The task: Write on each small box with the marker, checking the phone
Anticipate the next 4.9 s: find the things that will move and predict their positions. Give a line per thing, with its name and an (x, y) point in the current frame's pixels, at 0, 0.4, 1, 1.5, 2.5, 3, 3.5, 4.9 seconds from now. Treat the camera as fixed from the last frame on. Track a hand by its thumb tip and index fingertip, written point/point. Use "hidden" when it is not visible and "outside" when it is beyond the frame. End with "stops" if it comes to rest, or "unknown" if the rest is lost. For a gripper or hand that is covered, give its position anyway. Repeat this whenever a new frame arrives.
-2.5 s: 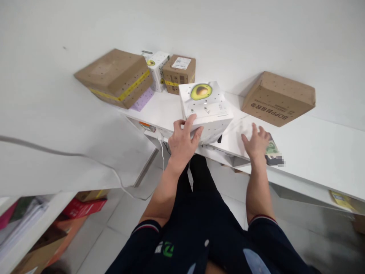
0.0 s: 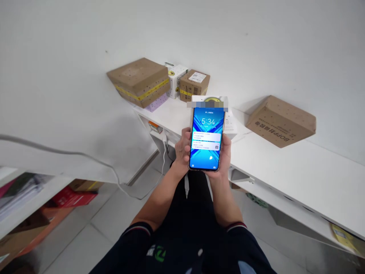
tall white avocado box: (212, 102) (212, 102) (213, 117) (224, 98) (257, 103) stops
smartphone: (206, 139) (222, 142) (253, 158) (257, 163) stops
long brown box with yellow tape: (140, 81) (140, 81) (140, 81) (140, 81) (140, 81) (140, 81) (176, 105) (198, 127)
right hand: (221, 132)/(198, 127) (239, 136)/(212, 130) (250, 161)/(258, 154) (234, 150)/(237, 144) (212, 148)/(215, 141) (213, 148)/(216, 142) (221, 145)/(223, 141) (226, 144)/(230, 139)

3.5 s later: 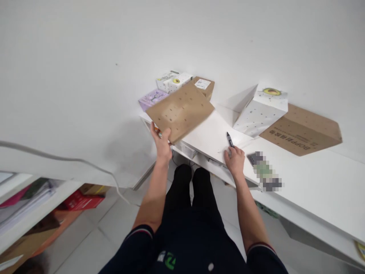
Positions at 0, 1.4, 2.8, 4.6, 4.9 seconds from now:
black marker: (230, 142) (230, 142) (230, 142) (230, 142) (241, 140)
long brown box with yellow tape: (180, 113) (202, 133) (208, 142) (206, 140) (207, 139)
left hand: (167, 127)/(153, 121) (197, 161)/(175, 137) (194, 167)/(205, 171) (178, 135)/(172, 128) (205, 151)/(200, 141)
right hand: (226, 151)/(228, 147) (232, 150)/(236, 145) (231, 151)/(234, 145) (232, 151)/(231, 147) (235, 152)/(233, 146)

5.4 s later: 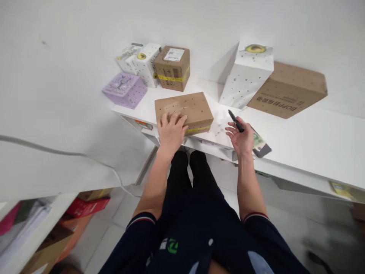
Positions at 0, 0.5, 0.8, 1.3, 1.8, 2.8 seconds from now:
black marker: (236, 121) (219, 108) (205, 98) (204, 96) (202, 96) (219, 115)

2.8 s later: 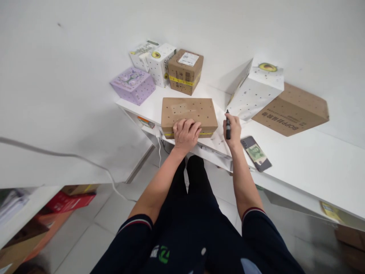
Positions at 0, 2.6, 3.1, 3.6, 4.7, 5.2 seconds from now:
black marker: (228, 126) (220, 129) stops
smartphone: (255, 153) hidden (198, 144) (209, 144) (255, 151) (255, 151)
long brown box with yellow tape: (189, 116) hidden hidden (186, 115) (189, 116) (276, 51)

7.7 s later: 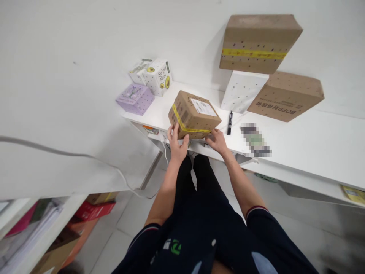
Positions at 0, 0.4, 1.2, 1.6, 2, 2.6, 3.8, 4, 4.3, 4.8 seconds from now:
small printed brown box with label: (194, 115) (195, 113) (199, 113) (198, 111) (200, 115) (206, 117) (199, 114) (199, 112) (196, 112) (196, 113)
left hand: (188, 135)/(178, 123) (194, 127)/(191, 117) (185, 121)/(184, 116) (185, 129)/(182, 118) (186, 132)/(182, 121) (195, 141)/(192, 128) (212, 138)/(207, 128) (210, 135)/(211, 124) (204, 130)/(207, 119) (194, 125)/(189, 117)
right hand: (206, 138)/(205, 132) (210, 131)/(211, 141) (219, 127)/(214, 124) (222, 127)/(212, 124) (220, 127)/(212, 124) (226, 125)/(214, 128) (219, 119)/(216, 132) (218, 120)/(216, 129) (214, 123)/(212, 131) (224, 125)/(227, 120)

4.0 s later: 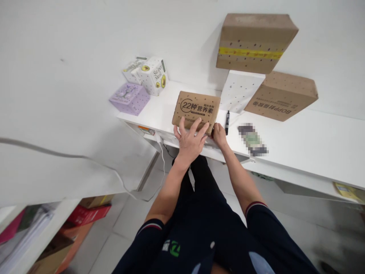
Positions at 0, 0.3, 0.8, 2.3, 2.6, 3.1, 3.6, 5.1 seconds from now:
black marker: (227, 123) (227, 123) (228, 118) (215, 97) (214, 97) (214, 98) (241, 109) (213, 134)
left hand: (207, 136)/(209, 125) (201, 131)/(205, 120) (191, 125)/(186, 118) (194, 126)/(193, 119) stops
right hand: (216, 120)/(213, 129) (212, 123)/(210, 131) (221, 126)/(225, 120) (208, 97)/(205, 105) (206, 99)/(205, 107) (206, 100)/(205, 108) (236, 102)/(229, 97) (251, 142)/(244, 136)

